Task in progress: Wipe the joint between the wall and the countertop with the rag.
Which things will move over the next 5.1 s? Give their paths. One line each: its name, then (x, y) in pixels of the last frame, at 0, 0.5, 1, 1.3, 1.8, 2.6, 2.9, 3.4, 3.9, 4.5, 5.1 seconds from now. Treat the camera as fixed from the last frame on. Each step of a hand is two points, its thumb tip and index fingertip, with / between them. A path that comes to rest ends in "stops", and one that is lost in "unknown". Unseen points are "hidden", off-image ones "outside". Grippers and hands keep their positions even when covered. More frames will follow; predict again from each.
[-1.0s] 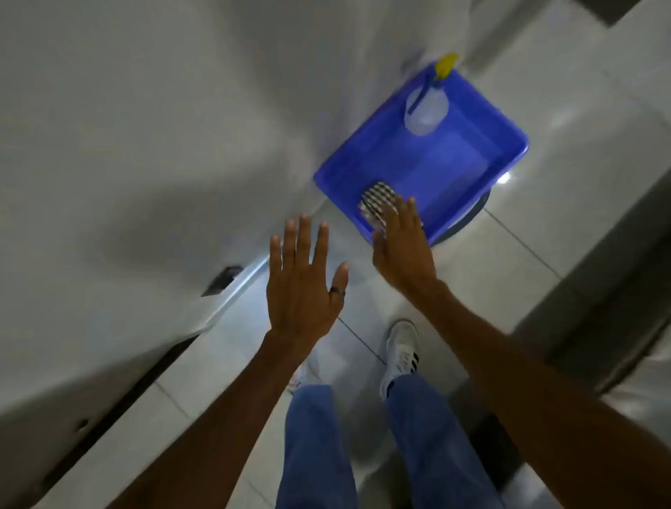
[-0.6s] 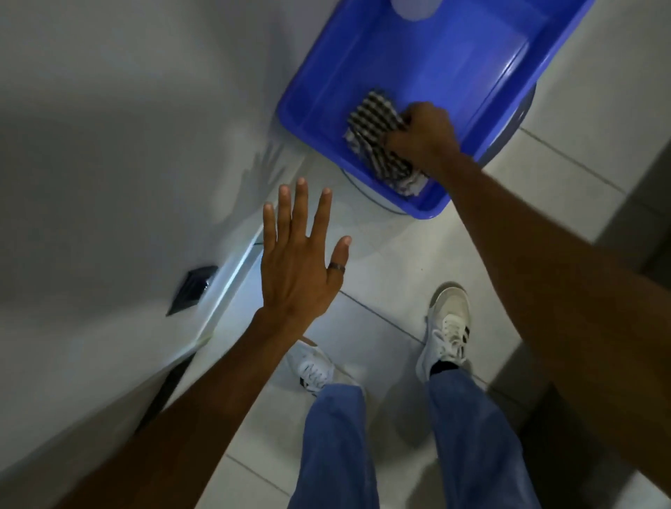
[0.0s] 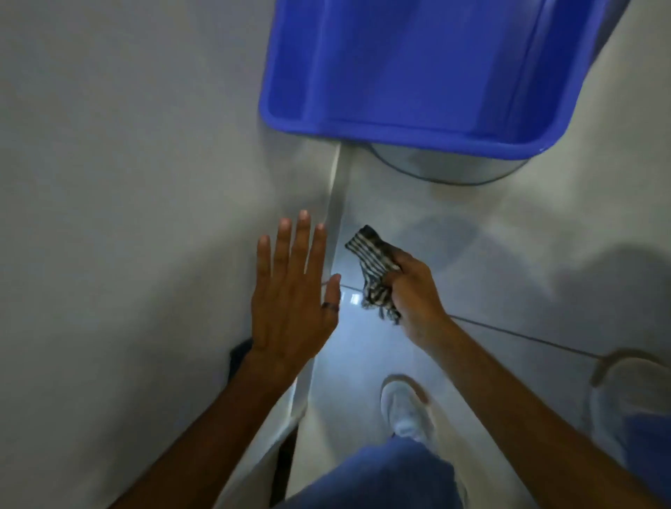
checkered rag: (374, 273) (342, 277) (367, 161) (337, 258) (356, 169) (328, 275) (320, 298) (323, 314) (310, 370) (331, 270) (330, 284)
left hand: (333, 271)/(311, 220) (305, 214)/(305, 172) (314, 208)/(319, 163) (308, 227)/(308, 183) (314, 242)/(316, 198) (286, 323)/(272, 287) (267, 373)/(251, 347) (264, 381)/(247, 363) (269, 378)/(249, 359) (267, 378)/(251, 361) (267, 378)/(255, 361)
right hand: (382, 273)/(369, 252) (327, 271)/(344, 245) (342, 136)/(340, 131) (318, 265)/(334, 237) (342, 155)/(352, 138) (312, 289)/(325, 258) (309, 305)/(327, 279) (304, 319)/(322, 291) (289, 373)/(315, 341) (316, 274)/(331, 248) (314, 286)/(329, 260)

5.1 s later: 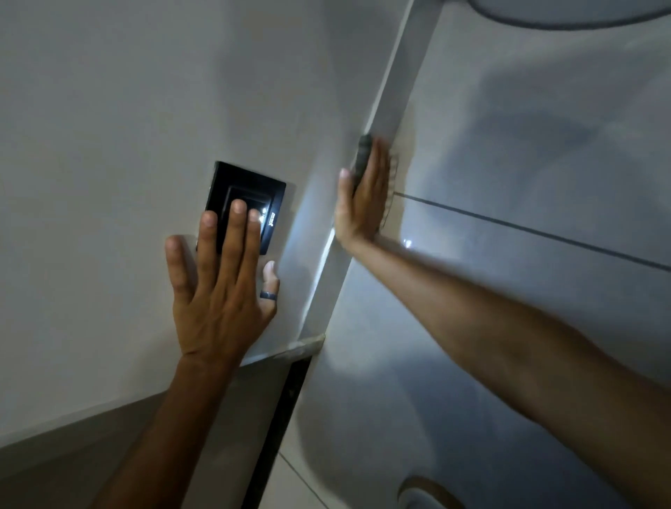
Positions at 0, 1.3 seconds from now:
checkered rag: (371, 180) (338, 334)
left hand: (261, 259)/(241, 211) (274, 286)/(283, 262)
right hand: (348, 168)/(375, 148) (354, 317)/(327, 279)

